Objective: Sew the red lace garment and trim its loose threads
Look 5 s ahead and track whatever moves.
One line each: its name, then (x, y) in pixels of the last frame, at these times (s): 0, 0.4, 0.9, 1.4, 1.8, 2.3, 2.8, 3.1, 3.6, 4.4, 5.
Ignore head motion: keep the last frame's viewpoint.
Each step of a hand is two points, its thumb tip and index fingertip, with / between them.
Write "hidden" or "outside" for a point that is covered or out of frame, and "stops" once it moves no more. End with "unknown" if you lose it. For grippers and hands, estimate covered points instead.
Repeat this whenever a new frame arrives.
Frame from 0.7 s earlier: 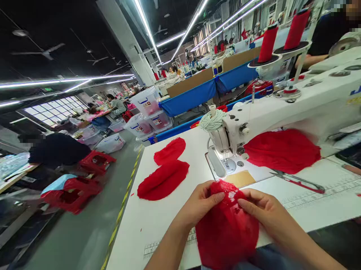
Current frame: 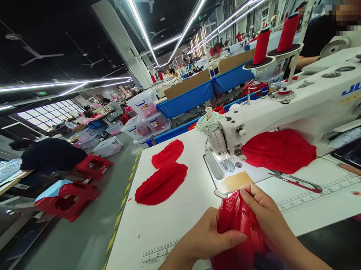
red lace garment piece: (238, 225) (243, 225) (229, 220) (228, 216) (230, 211) (229, 207) (219, 197) (218, 196) (217, 193) (220, 196) (222, 195)
left hand: (251, 240)/(246, 241) (252, 249)/(256, 251) (208, 191)/(213, 194) (204, 190)/(209, 192) (201, 191)/(199, 192) (213, 190)/(219, 188) (205, 184)/(206, 180) (205, 186)/(203, 183) (201, 185)/(199, 183) (202, 185)/(201, 184) (205, 181)/(204, 181)
right hand: (239, 188)/(241, 202) (232, 182)/(239, 195) (256, 227)/(274, 261) (249, 215)/(255, 228) (243, 213)/(255, 231) (232, 207)/(234, 215) (239, 187)/(249, 218) (232, 193)/(239, 209) (235, 196)/(242, 206) (237, 199)/(245, 215) (235, 190)/(241, 201)

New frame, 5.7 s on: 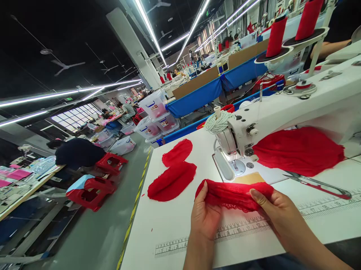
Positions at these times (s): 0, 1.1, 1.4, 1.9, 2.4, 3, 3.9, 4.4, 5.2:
red lace garment piece: (234, 195) (230, 193) (229, 194) (224, 192) (225, 192) (225, 193) (225, 193) (225, 194) (269, 240)
left hand: (208, 185)/(207, 183) (222, 184)/(221, 180) (218, 183)/(219, 181) (220, 179)/(222, 181) (221, 179)/(222, 180) (220, 181)/(222, 180) (221, 181)/(222, 180) (220, 183)/(221, 180) (253, 218)/(243, 207)
right hand: (248, 189)/(256, 208) (242, 188)/(255, 204) (243, 191)/(253, 205) (241, 185)/(251, 205) (240, 187)/(246, 201) (237, 189)/(243, 198) (239, 187)/(243, 197) (238, 188)/(238, 192) (248, 208)/(238, 200)

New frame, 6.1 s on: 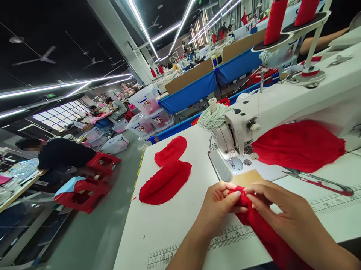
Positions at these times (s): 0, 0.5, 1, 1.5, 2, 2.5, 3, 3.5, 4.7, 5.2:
red lace garment piece: (264, 231) (261, 229) (261, 227) (255, 212) (253, 198) (234, 198) (242, 198) (243, 201) hidden (243, 209)
left hand: (246, 191)/(240, 194) (242, 189)/(237, 195) (236, 187)/(233, 191) (231, 185)/(237, 190) (223, 177)/(230, 182) (217, 173)/(220, 180) (227, 185)/(226, 182) (224, 183)/(224, 184) unknown
right hand: (253, 192)/(248, 194) (245, 185)/(247, 197) (257, 186)/(253, 190) (273, 239)/(269, 216) (272, 181)/(264, 187) (250, 208)/(245, 208) (249, 199)/(241, 200) (247, 203)/(246, 213) unknown

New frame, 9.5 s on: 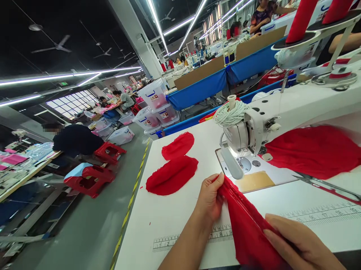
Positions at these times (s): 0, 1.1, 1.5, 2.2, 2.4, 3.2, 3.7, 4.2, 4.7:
red lace garment piece: (248, 225) (263, 231) (264, 228) (267, 229) (252, 216) (243, 184) (239, 183) stops
left hand: (227, 171)/(224, 183) (253, 188)/(251, 193) (248, 184)/(253, 191) (244, 182)/(240, 186) (233, 174)/(236, 180) (236, 179)/(234, 174) (234, 175)/(231, 173) (230, 174)/(230, 173) (230, 173)/(230, 171)
right hand: (265, 231)/(279, 253) (254, 189)/(249, 187) (253, 178)/(253, 187) (288, 203)/(285, 206) (280, 231)/(274, 226) (268, 179)/(252, 183) (261, 182)/(260, 191) (259, 185)/(258, 193) (261, 183)/(260, 195)

